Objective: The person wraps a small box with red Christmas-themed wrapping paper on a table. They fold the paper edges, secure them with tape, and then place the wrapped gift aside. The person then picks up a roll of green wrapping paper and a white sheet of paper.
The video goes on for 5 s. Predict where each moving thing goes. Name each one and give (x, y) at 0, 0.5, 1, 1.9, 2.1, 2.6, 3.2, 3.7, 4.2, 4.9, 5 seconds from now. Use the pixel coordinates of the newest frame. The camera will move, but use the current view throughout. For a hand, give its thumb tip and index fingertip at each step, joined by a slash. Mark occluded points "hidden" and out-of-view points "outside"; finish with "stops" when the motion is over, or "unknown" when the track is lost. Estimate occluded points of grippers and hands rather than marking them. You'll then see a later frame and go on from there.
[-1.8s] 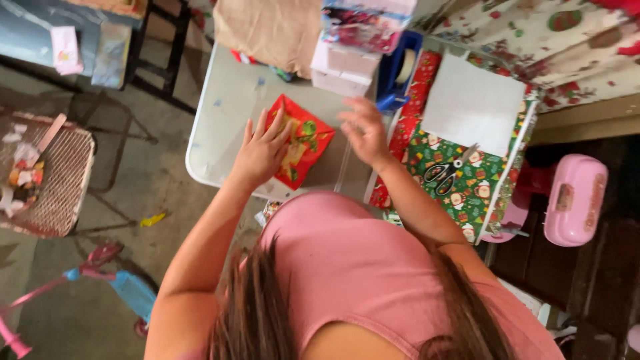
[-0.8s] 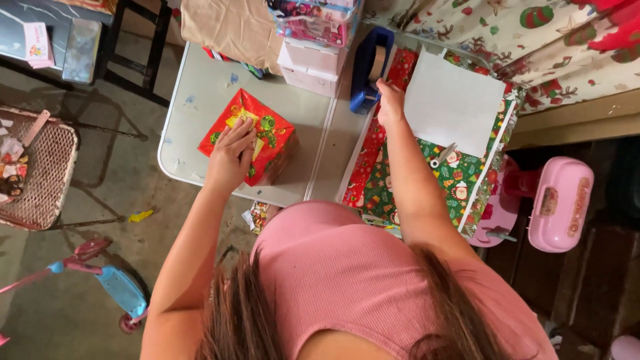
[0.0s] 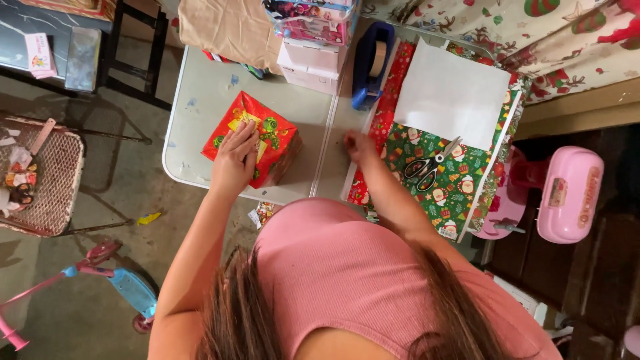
box wrapped in red Christmas paper: (251, 139) (244, 140) (240, 147) (245, 141) stops
strip of clear tape: (329, 106) (280, 131) (237, 125) (240, 132) (240, 133) (241, 133) (238, 131) (241, 135) (249, 135) hidden hidden
left hand: (255, 148)/(260, 131) (237, 137)/(250, 130) (222, 119)/(244, 126) (230, 136)/(227, 149) (232, 135)/(229, 148) (234, 134)/(231, 148) (229, 128)/(223, 144) (230, 133)/(224, 147) (228, 136)/(227, 147) (229, 137)/(225, 148) (231, 138)/(224, 151)
right hand: (348, 129)/(351, 131) (304, 131)/(309, 138) (259, 115)/(269, 120) (248, 131)/(259, 126) (249, 131)/(261, 126) (247, 132)/(259, 128) (242, 130)/(260, 128) (251, 133)/(264, 126) (264, 140)/(294, 119) (244, 141)/(249, 127) (242, 141)/(249, 127)

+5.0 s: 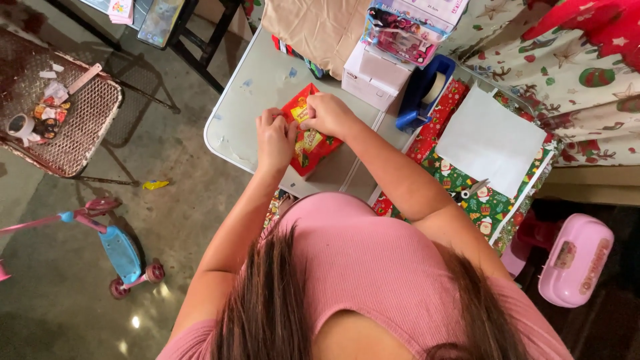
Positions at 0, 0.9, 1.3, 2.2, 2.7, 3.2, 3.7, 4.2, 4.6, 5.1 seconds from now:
strip of clear tape: hidden hidden hidden hidden (340, 138) (330, 134) (313, 119) (314, 120) (316, 120) hidden
left hand: (295, 122)/(285, 133) (304, 156)/(288, 120) (304, 153)/(288, 121) (304, 159)/(290, 122) (318, 125)/(330, 115) (316, 137)/(324, 125) (314, 103)/(326, 97) (316, 104)/(325, 99) (313, 93)/(324, 91) (313, 142)/(318, 110)
right hand: (301, 129)/(312, 117) (402, 110)/(403, 112) (425, 104)/(421, 111) (372, 151)/(376, 157) (346, 143)/(345, 148) (341, 137)/(340, 144) (307, 148)/(325, 129) (305, 137)/(313, 144) (307, 139)/(313, 143) (312, 146)/(316, 144)

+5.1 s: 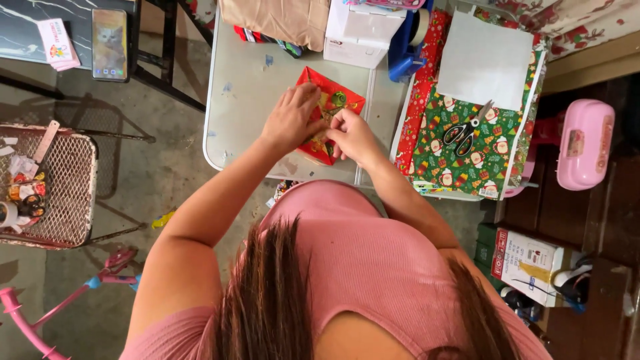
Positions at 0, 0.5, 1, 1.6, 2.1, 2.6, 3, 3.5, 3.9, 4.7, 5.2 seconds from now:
box wrapped in red Christmas paper: (324, 113) (319, 112) (315, 119) (357, 141) (337, 112) (333, 124) stops
left hand: (325, 126)/(318, 92) (328, 182)/(333, 112) (277, 129)/(279, 133) (330, 132)/(312, 135) (339, 152)/(299, 116) (314, 148)/(296, 121) (330, 113)/(293, 81) (349, 167)/(359, 128) (329, 124)/(310, 93) (335, 138)/(309, 127) (329, 140)/(306, 137)
right hand: (328, 132)/(331, 128) (367, 128)/(369, 125) (315, 114)/(336, 80) (419, 127)/(403, 122) (370, 113)/(351, 114) (351, 106)/(361, 83) (337, 127)/(371, 76) (359, 108)/(365, 77) (359, 113)/(362, 82) (406, 43)/(404, 51) (418, 38)/(414, 46)

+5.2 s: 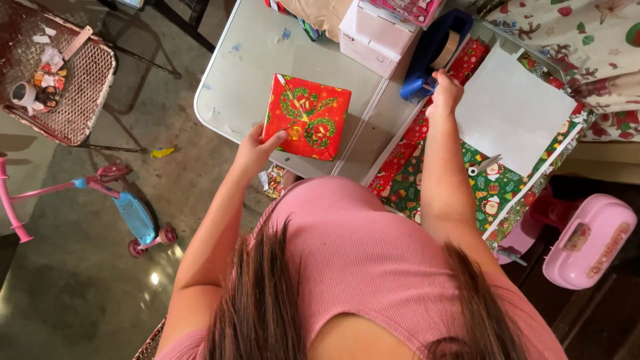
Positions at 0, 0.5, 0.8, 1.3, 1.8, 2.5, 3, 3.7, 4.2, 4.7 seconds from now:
strip of clear tape: (430, 85) (404, 106) (391, 117) (381, 115) (337, 162) (314, 145) (312, 155) (287, 107) (281, 132) (282, 131)
left hand: (293, 133)/(278, 122) (306, 124)/(276, 103) (304, 125)/(274, 105) (305, 128)/(272, 103) (336, 172)/(336, 134) (301, 140)/(306, 127) (305, 148)/(318, 139) (249, 95)/(245, 96) (258, 142)/(253, 115) (265, 144)/(250, 131)
right hand: (441, 66)/(436, 72) (410, 125)/(407, 129) (393, 113)/(387, 116) (385, 112)/(378, 114) (332, 171)/(346, 173) (315, 151)/(326, 156) (307, 167)/(319, 167) (312, 110)/(312, 113) (303, 124)/(306, 124) (299, 123)/(303, 114)

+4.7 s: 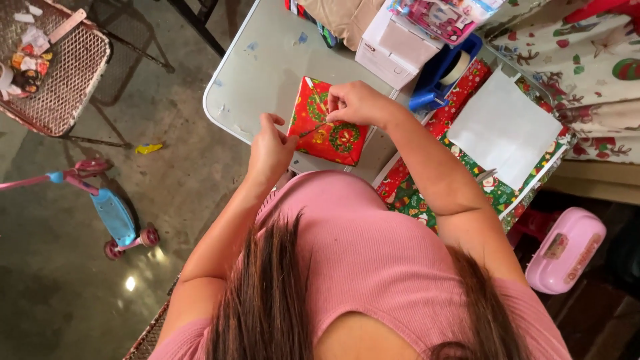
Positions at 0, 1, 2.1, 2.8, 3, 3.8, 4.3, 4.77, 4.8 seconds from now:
box wrapped in red Christmas paper: (330, 122) (328, 122) (365, 133) outside outside outside outside stops
stack of toy boxes with purple top: (445, 19) (445, 19) (445, 19) (445, 19) (445, 19) (445, 19) outside outside outside
left hand: (294, 141)/(280, 126) (329, 154)/(327, 119) (324, 119)/(337, 133) outside outside outside outside (322, 20)/(319, 5) (318, 23)/(314, 0)
right hand: (328, 122)/(333, 113) (326, 103)/(334, 74) (418, 130)/(405, 133) outside outside (294, 71)/(296, 68) (488, 36)/(465, 37) (373, 31)/(395, 10) (352, 29)/(388, 1)

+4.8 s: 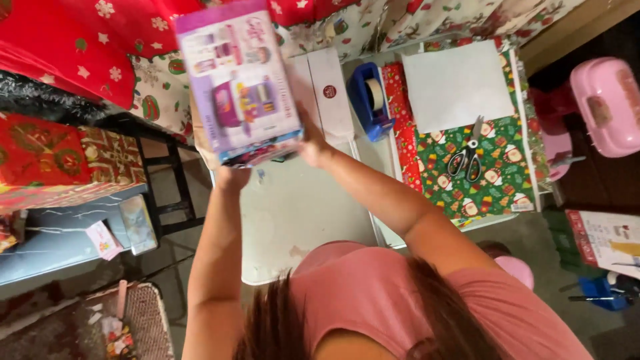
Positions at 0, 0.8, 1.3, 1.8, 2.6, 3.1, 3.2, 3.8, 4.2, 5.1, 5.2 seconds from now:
stack of toy boxes with purple top: (242, 88) (202, 106) stops
green Santa wrapping paper: (470, 152) (470, 152) (477, 156) (513, 158) (515, 154) (503, 154) (507, 154) (497, 158) (495, 152) (508, 160) (507, 156)
red patterned wrapping paper sheet: (404, 135) (404, 135) (404, 135) (424, 141) (425, 135) (425, 140) (419, 140) (420, 155) (420, 155) (424, 152) (418, 151)
left hand: (259, 149)/(244, 140) (189, 151)/(190, 153) (354, 204)/(351, 199) (417, 175)/(414, 176) (430, 183)/(431, 162) (423, 186)/(431, 166) (421, 185)/(423, 161) (459, 190)/(436, 185) (474, 191)/(449, 171) (456, 186)/(446, 168) (448, 182)/(426, 166)
right hand: (281, 145)/(286, 105) (349, 151)/(351, 148) (412, 187)/(435, 172) (468, 184)/(463, 176) (457, 172)/(461, 172) (463, 178)/(467, 184) (459, 179)/(462, 186) (460, 193)/(464, 188) (461, 183)/(466, 179) (461, 186)/(469, 175) (469, 181)/(479, 168)

